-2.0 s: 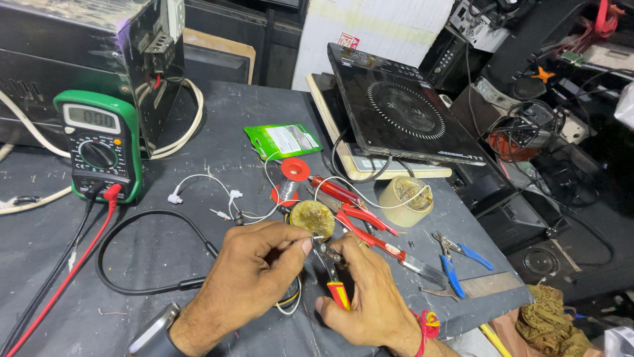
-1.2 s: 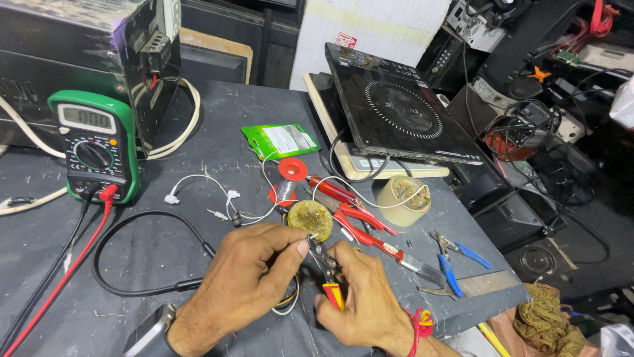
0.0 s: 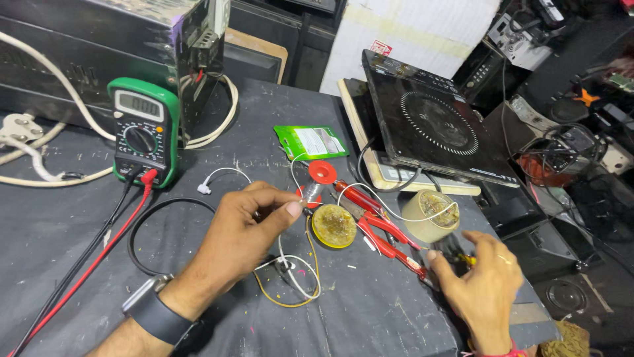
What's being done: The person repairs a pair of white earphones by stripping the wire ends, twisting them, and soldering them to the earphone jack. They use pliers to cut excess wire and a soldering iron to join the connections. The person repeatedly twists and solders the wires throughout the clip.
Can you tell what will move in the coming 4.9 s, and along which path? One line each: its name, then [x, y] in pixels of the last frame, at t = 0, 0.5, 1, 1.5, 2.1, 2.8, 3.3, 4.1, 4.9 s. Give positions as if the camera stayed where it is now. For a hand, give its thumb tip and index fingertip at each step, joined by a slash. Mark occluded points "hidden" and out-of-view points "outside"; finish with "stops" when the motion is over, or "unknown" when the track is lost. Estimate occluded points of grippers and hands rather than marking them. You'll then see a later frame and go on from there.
white earphone cable: [297, 270] [297, 265] [311, 243] [313, 243] [317, 246] [326, 249] [320, 251] [366, 230] [366, 230]
small earbud speaker: [260, 213] [260, 213] [260, 213] [267, 212] [283, 207] [290, 209] [288, 211] [301, 209] [316, 223]
left hand: [302, 206]/[307, 201] [290, 206]/[295, 188] [245, 203]/[238, 194] [270, 220]/[268, 210] [286, 217]/[291, 198] [296, 221]/[297, 201] [295, 219]/[296, 207] [292, 218]/[297, 197] [310, 228]/[320, 212]
right hand: [436, 257]/[467, 237] [298, 212]/[284, 195] [330, 190]/[322, 183] [323, 201]/[320, 194] [289, 242]/[297, 232] [306, 213]/[305, 218] [303, 215]/[305, 219] [388, 217]/[389, 193] [429, 285]/[467, 236]

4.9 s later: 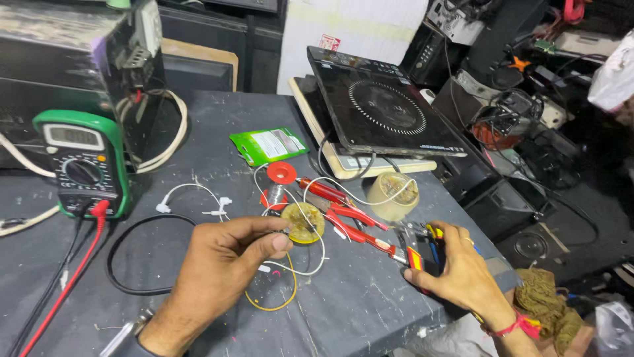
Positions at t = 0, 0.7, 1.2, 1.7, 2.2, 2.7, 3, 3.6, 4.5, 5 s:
red and yellow handled cutting pliers: [418, 243] [317, 297] [319, 288] [322, 287] [325, 289] [377, 276] [420, 243] [426, 246] stops
small earbud speaker: [284, 233] [292, 246] [292, 247] [298, 252] [299, 256] [298, 251] [294, 248] [271, 236] [261, 232] [254, 229]
left hand: [279, 239]/[287, 222] [286, 254]/[291, 234] [286, 255]/[291, 235] [291, 262]/[299, 244] [293, 266]/[301, 249] [294, 260]/[301, 244] [293, 258]/[300, 239] [268, 246]/[269, 196] [260, 242]/[263, 210] [254, 239]/[256, 207]
right hand: [407, 271]/[436, 219] [311, 344]/[312, 266] [314, 330]/[315, 257] [314, 318]/[320, 250] [321, 327]/[318, 267] [362, 326]/[349, 254] [397, 252]/[435, 219] [294, 251]/[288, 223] [294, 219]/[295, 200] [289, 212]/[303, 204]

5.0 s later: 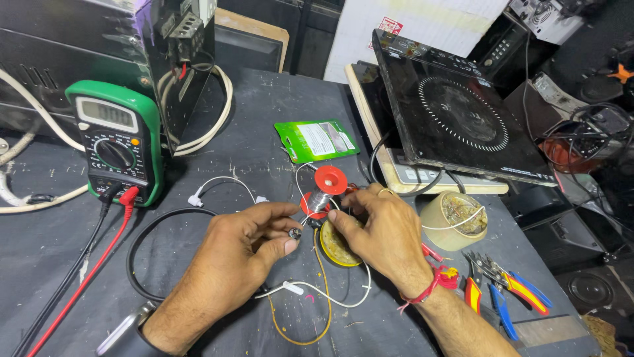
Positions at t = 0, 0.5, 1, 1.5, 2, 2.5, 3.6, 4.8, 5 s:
white earphone cable: [363, 297] [362, 296] [350, 308] [349, 304] [348, 305] [351, 304] [360, 297] [351, 309] [350, 310]
small earbud speaker: [294, 234] [295, 232] [297, 231] [304, 241] [306, 247] [293, 251] [313, 242] stops
left hand: [292, 244]/[297, 207] [293, 244]/[298, 204] [294, 243]/[299, 206] [302, 251]/[304, 198] [302, 254]/[300, 191] [291, 251]/[291, 209] [305, 245]/[304, 213] [306, 247]/[317, 236] [306, 246]/[317, 234]
right hand: [333, 216]/[348, 208] [333, 202]/[347, 201] [331, 237]/[329, 221] [315, 254]/[311, 232] [315, 256]/[312, 241] [315, 253]/[315, 235] [319, 252]/[321, 230] [333, 248]/[334, 234] [332, 248]/[335, 236]

